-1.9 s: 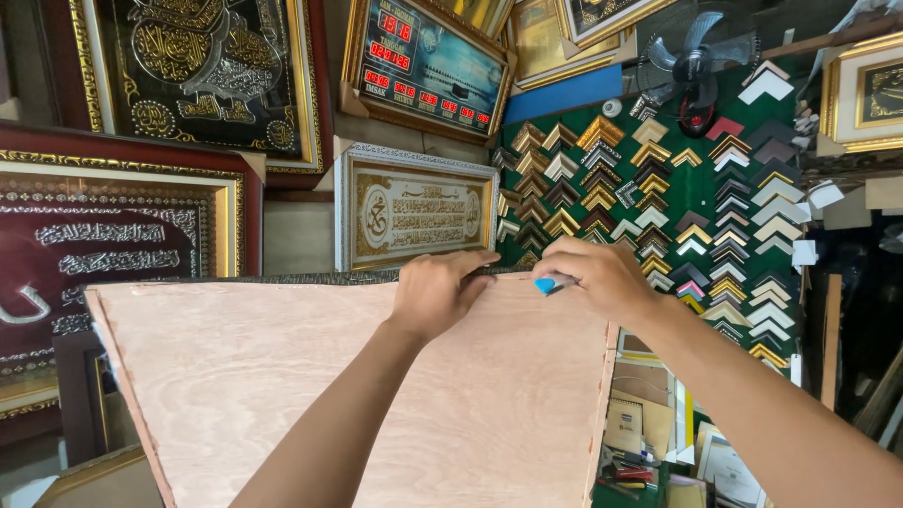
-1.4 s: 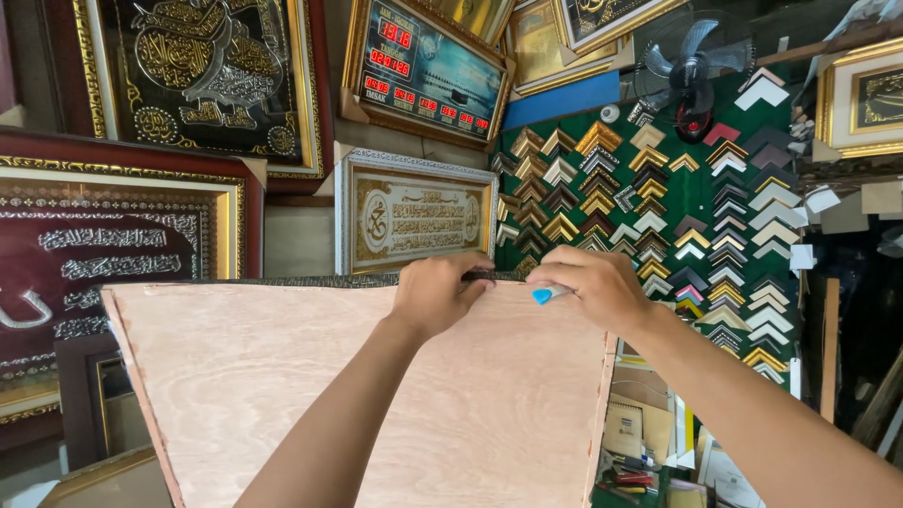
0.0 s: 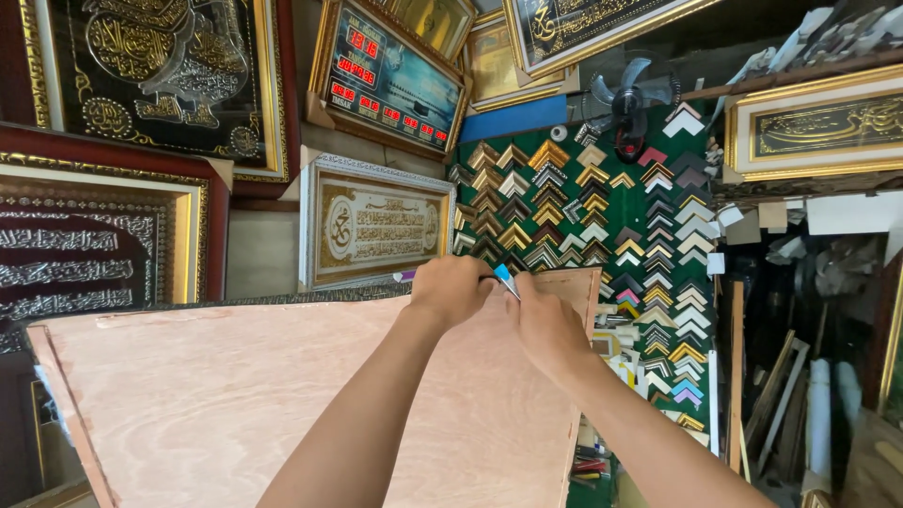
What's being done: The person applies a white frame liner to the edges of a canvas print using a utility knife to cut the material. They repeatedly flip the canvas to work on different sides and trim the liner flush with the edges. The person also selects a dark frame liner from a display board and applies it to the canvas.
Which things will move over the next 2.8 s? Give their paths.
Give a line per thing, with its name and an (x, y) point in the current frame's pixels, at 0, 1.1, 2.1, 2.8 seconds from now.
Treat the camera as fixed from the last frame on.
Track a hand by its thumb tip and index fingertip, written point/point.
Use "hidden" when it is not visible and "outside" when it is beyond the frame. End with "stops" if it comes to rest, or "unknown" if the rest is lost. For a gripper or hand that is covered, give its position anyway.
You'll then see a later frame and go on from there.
landscape canvas on plywood board: (346, 416) (354, 417) outside outside
blue utility knife: (508, 282) (515, 284) (641, 492) hidden
left hand: (489, 282)/(492, 278) (495, 288)/(497, 282) (550, 410)/(556, 407) unknown
right hand: (505, 298)/(519, 299) (519, 303)/(531, 301) (625, 436)/(623, 421) unknown

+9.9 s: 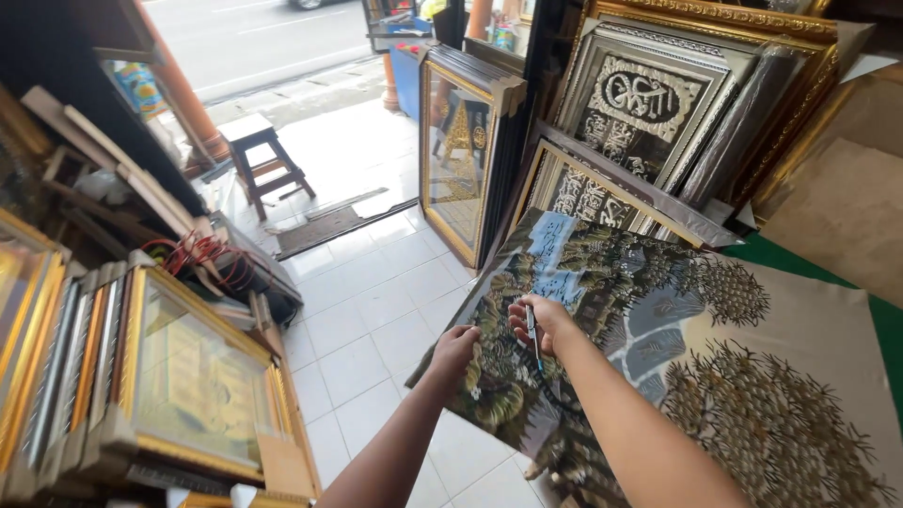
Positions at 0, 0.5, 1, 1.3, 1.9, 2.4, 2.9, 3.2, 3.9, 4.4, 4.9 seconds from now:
landscape canvas on plywood board: (656, 353) (620, 323) (604, 322) (579, 260) (545, 152) (557, 160) (547, 124) (565, 92) (731, 26) (808, 11) (874, 1)
blue utility knife: (532, 332) (542, 288) (543, 272) (551, 218) (518, 189) (494, 211) (489, 168) (537, 96) outside outside outside
left hand: (480, 329)/(478, 331) (488, 276)/(488, 282) (502, 248)/(505, 261) (507, 222)/(506, 237) (504, 157)/(521, 170) (545, 144)/(556, 152) (548, 118)/(546, 124) (598, 67)/(604, 68) outside outside outside
right hand: (525, 298)/(520, 302) (539, 265)/(536, 269) (553, 249)/(544, 251) (536, 210)/(539, 223) (512, 185)/(530, 178) (515, 195)/(522, 200) (524, 157)/(527, 135) (570, 84)/(562, 66) outside outside outside

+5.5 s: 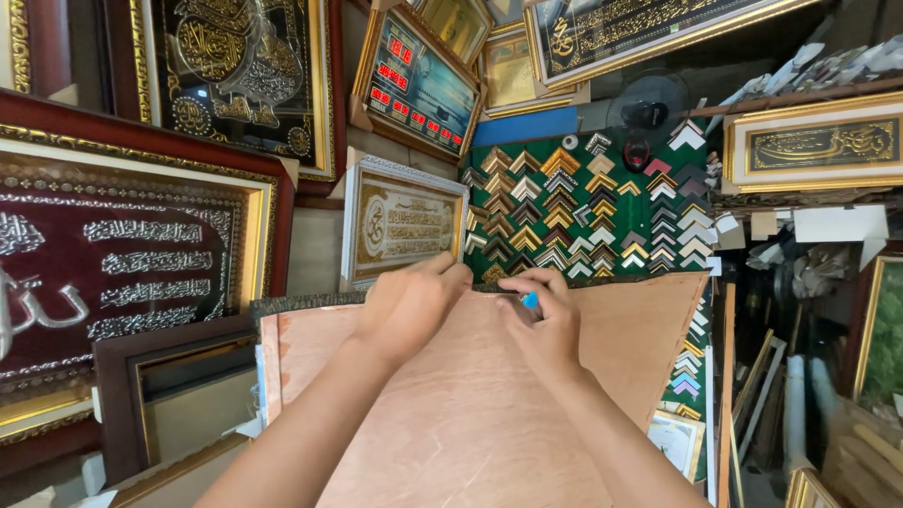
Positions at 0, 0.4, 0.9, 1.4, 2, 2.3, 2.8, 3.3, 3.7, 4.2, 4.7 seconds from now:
landscape canvas on plywood board: (477, 416) (466, 412) (462, 413) (452, 412) (451, 407) (456, 410) (453, 414) (457, 415) (475, 412) (485, 408) (492, 412)
blue utility knife: (532, 305) (495, 296) (492, 305) (460, 330) (494, 321) (477, 291) (475, 289) (501, 290) (544, 283) (550, 283) (550, 289)
left hand: (461, 287)/(456, 290) (441, 296)/(446, 271) (437, 290)/(431, 293) (455, 281)/(435, 286) (445, 283)/(432, 278) (449, 286)/(439, 277) (450, 288)/(441, 281) (450, 292)/(440, 280) (493, 296)/(506, 269) (504, 284)/(500, 290) (508, 285)/(499, 285)
right hand: (498, 299)/(501, 283) (471, 289)/(467, 280) (466, 293)/(462, 289) (463, 304)/(453, 303) (481, 304)/(492, 290) (467, 298)/(476, 295) (468, 300)/(483, 305) (493, 304)/(501, 292) (519, 301)/(524, 273) (521, 293)/(523, 279) (523, 290)/(521, 282)

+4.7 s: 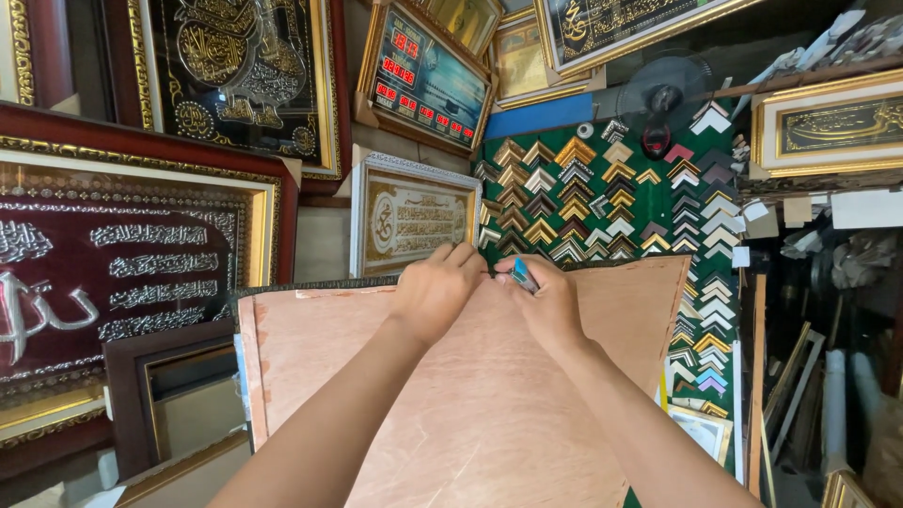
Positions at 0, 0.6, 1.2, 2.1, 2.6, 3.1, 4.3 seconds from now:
landscape canvas on plywood board: (463, 406) (468, 412) (471, 417) (446, 410) (437, 411) (435, 410) (434, 468)
blue utility knife: (525, 277) (519, 270) (511, 286) (499, 316) (477, 281) (472, 280) (548, 315)
left hand: (481, 273)/(472, 274) (482, 295)/(476, 276) (478, 285)/(475, 280) (453, 281)/(449, 280) (455, 280)/(446, 277) (451, 281)/(441, 283) (336, 359)/(351, 350)
right hand: (497, 278)/(495, 270) (507, 278)/(502, 269) (493, 287)/(487, 280) (483, 306)/(485, 297) (469, 291)/(480, 295) (470, 298)/(487, 296) (520, 321)/(519, 306)

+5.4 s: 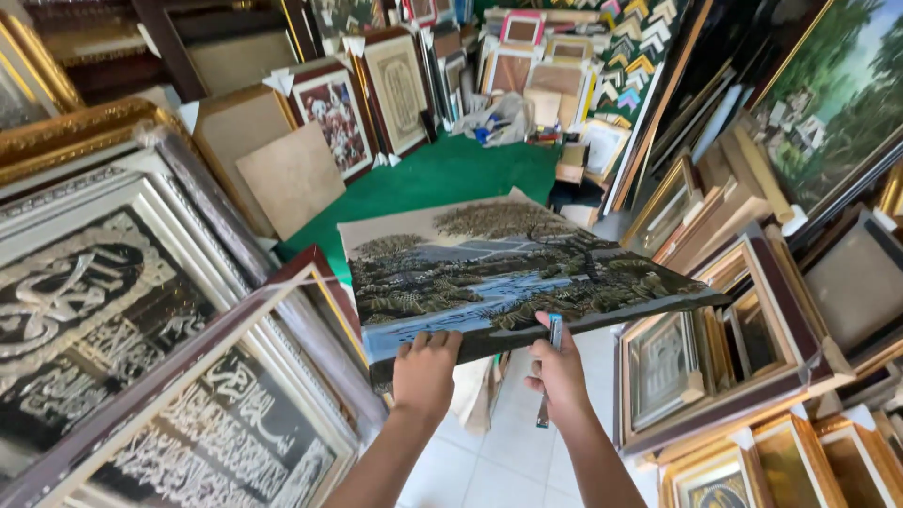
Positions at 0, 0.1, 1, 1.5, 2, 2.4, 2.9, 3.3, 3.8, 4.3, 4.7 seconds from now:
landscape canvas on plywood board: (487, 268) (493, 291) (481, 314) (477, 315) (485, 322) (487, 316) (496, 306) (506, 297) (527, 238) (538, 106) (604, 36)
blue utility knife: (550, 370) (544, 404) (484, 482) (487, 471) (499, 480) (506, 462) (510, 467) (550, 430) (591, 309) (657, 75) outside
left hand: (435, 360)/(453, 344) (444, 410)/(454, 375) (411, 453)/(407, 460) (413, 452)/(416, 448) (424, 430)/(424, 435) (429, 417)/(424, 420) (445, 401)/(440, 405) (450, 390)/(445, 395) (483, 326)/(502, 281) outside outside
right hand: (536, 347)/(538, 316) (532, 382)/(535, 347) (485, 437)/(485, 443) (497, 427)/(499, 437) (488, 442)/(501, 447) (508, 414)/(511, 428) (532, 429)/(523, 423) (572, 385)/(570, 388) (590, 257)/(602, 270) (625, 27)/(659, 1) outside

